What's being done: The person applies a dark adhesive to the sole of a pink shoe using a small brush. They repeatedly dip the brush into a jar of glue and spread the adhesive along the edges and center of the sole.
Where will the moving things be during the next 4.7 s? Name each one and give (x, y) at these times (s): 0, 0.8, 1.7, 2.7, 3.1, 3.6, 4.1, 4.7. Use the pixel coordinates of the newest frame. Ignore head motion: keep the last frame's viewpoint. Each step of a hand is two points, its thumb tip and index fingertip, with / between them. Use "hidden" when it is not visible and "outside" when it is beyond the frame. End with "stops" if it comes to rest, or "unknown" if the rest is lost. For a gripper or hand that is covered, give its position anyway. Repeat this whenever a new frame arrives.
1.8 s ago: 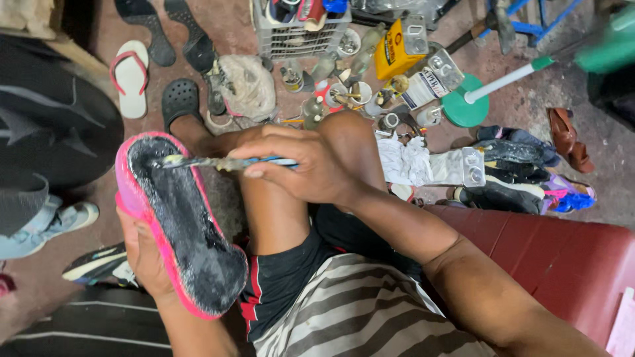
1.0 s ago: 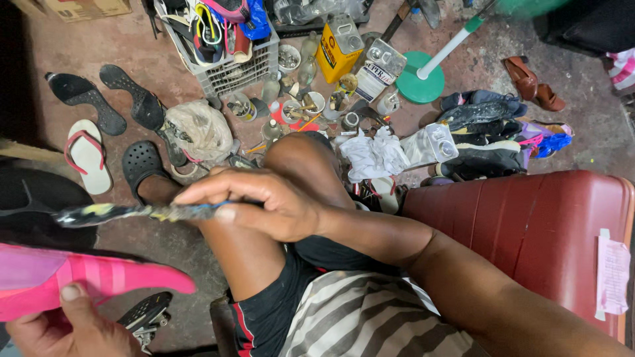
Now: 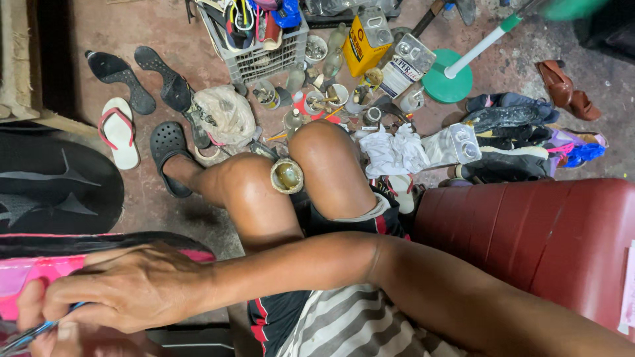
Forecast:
pink shoe with black underside: (74, 266) (26, 237) (111, 177) (172, 134) (116, 140) (145, 96) (344, 36) (379, 24)
glue-coated brush with blue handle: (30, 335) (38, 306) (115, 262) (92, 225) (89, 230) (165, 181) (249, 172) (228, 168)
small open glue jar: (287, 177) (287, 177) (287, 177) (287, 177) (287, 177) (286, 175) (285, 173) (270, 164)
left hand: (58, 313)/(57, 285) (64, 273)/(59, 230) (148, 241)/(160, 208) (182, 213)/(159, 234) (179, 195)/(160, 223) (240, 159)/(217, 181) (292, 195)/(249, 158) (278, 186)/(247, 155)
right hand: (73, 326)/(59, 314) (122, 231)/(116, 232) (175, 159)/(163, 158) (220, 132)/(198, 133) (233, 207)/(212, 175) (258, 150)/(243, 141) (371, 91)/(359, 88) (382, 61)/(377, 57)

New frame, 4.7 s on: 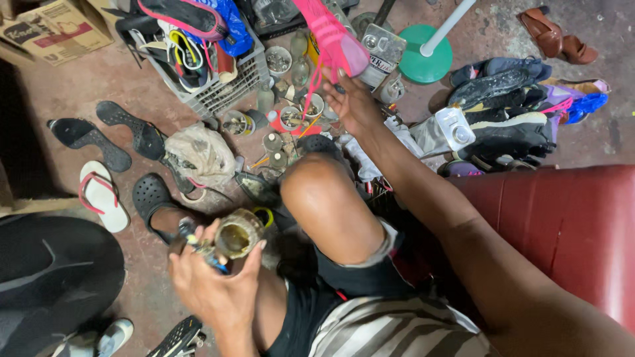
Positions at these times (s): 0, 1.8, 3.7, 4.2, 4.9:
pink shoe with black underside: (327, 32) outside hidden hidden hidden
pink shoe with black underside: (183, 17) (183, 17) (186, 16) (203, 12) (242, 2)
glue-coated brush with blue handle: (198, 246) hidden hidden hidden (306, 15)
small open glue jar: (238, 235) (223, 258) (231, 200) (229, 187) (239, 214)
left hand: (258, 246)/(215, 227) (247, 256)/(208, 247) (261, 208)/(211, 181) (259, 202)/(210, 172) (267, 224)/(222, 193)
right hand: (341, 71)/(336, 65) outside (204, 27)/outside unknown

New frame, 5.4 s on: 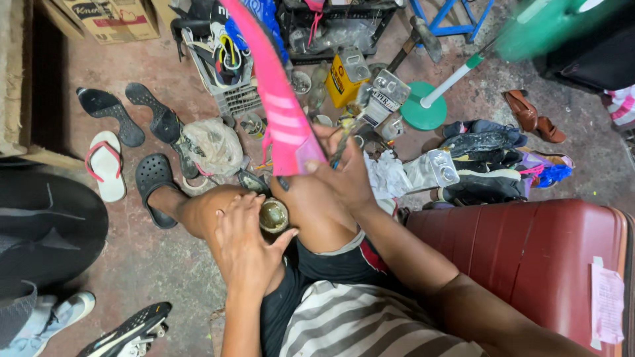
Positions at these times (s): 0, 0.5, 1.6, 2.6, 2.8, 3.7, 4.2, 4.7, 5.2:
pink shoe with black underside: (278, 94) (174, 146) (180, 211) (186, 212) (193, 208) (228, 200) (234, 202) (236, 199) (229, 196)
glue-coated brush with blue handle: (344, 139) (295, 184) hidden (301, 194) (312, 211) (289, 192) (264, 179) (267, 198) (273, 225)
left hand: (292, 228)/(258, 196) (242, 222)/(235, 209) (188, 269)/(188, 245) (181, 271)/(181, 240) (183, 270)/(182, 238) (194, 283)/(202, 239) (199, 283)/(210, 240) (202, 280)/(210, 239) (193, 281)/(203, 237)
right hand: (310, 164)/(330, 149) (257, 238)/(271, 194) (298, 219)/(291, 206) (313, 199)/(301, 191) (326, 207)/(317, 201) (313, 199)/(300, 177) (283, 188)/(274, 168) (286, 203)/(273, 186) (294, 225)/(280, 213)

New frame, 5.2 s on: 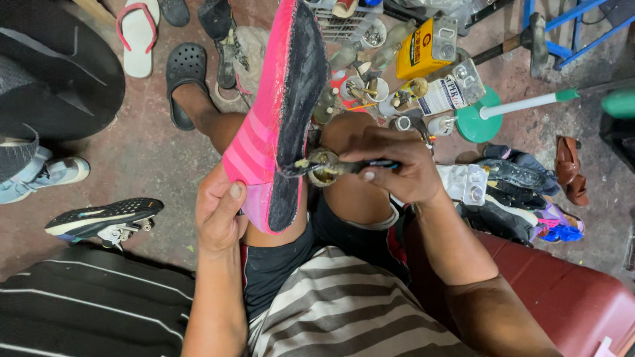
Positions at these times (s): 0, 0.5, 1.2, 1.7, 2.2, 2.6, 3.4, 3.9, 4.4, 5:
pink shoe with black underside: (278, 117) (277, 120) (277, 122) (285, 134) (281, 133) (280, 132) (275, 133) stops
glue-coated brush with blue handle: (337, 167) (329, 155) (337, 128) (357, 109) (340, 135) (353, 122) (337, 142) (333, 137) (325, 161) (325, 151)
left hand: (236, 187)/(254, 146) (236, 188)/(252, 148) (238, 194)/(255, 154) (241, 204)/(258, 165) (239, 202)/(256, 166) (238, 203)/(253, 165) (236, 200)/(252, 162) stops
right hand: (361, 176)/(348, 157) (348, 167)/(339, 144) (350, 145)/(350, 121) (368, 130)/(374, 105) (357, 147)/(356, 125) (366, 139)/(368, 117) (357, 153)/(352, 130) (357, 150)/(353, 125) (352, 166)/(342, 144) (347, 160)/(342, 137)

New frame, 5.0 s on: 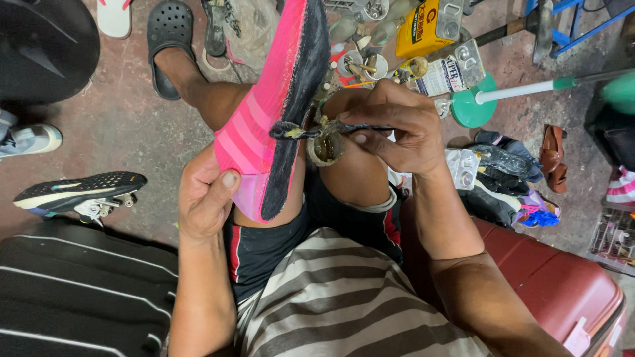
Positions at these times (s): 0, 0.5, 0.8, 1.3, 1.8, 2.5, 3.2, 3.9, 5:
pink shoe with black underside: (274, 107) (270, 106) (257, 105) (223, 97) (229, 101) (245, 95) (253, 102) (252, 107) (234, 100)
glue-coated brush with blue handle: (329, 130) (325, 141) (318, 166) (345, 145) (333, 150) (365, 176) (332, 140) (325, 156) (308, 146)
left hand: (232, 177)/(249, 134) (232, 173)/(246, 130) (225, 165)/(236, 125) (216, 184)/(204, 117) (231, 184)/(214, 112) (255, 187)/(235, 116) (255, 196)/(238, 120) (251, 198)/(238, 117) (215, 179)/(211, 105)
right hand: (352, 140)/(349, 115) (351, 148)/(341, 126) (349, 161)/(337, 144) (367, 163)/(368, 152) (350, 153)/(356, 153) (401, 188)/(387, 165) (358, 158)/(350, 135) (353, 163)/(345, 139) (336, 165)/(325, 142)

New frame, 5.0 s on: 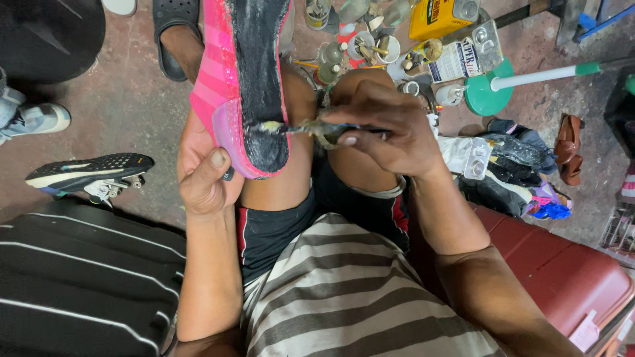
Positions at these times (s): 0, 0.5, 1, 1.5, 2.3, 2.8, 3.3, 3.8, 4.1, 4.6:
pink shoe with black underside: (243, 77) (199, 60) (203, 60) (224, 52) (222, 69) (241, 79) (242, 75) (194, 65) (191, 71) (188, 68)
glue-coated brush with blue handle: (317, 128) (369, 124) (350, 125) (370, 143) (332, 139) (324, 110) (314, 141) (331, 101) (305, 94) (295, 107)
left hand: (221, 157)/(219, 82) (238, 151)/(196, 87) (232, 144)/(191, 75) (242, 134)/(209, 63) (268, 156)/(219, 83) (276, 177)/(237, 101) (238, 173)/(218, 89) (240, 141)/(190, 88) (247, 150)/(197, 101) (233, 139)/(179, 87)
right hand: (346, 149)/(335, 125) (397, 140)/(399, 132) (372, 134)/(375, 130) (404, 154)/(394, 131) (357, 158)/(348, 131) (348, 133)/(343, 107) (342, 156)/(331, 132) (358, 126)/(348, 101) (336, 119)/(328, 90) (322, 129)/(315, 104)

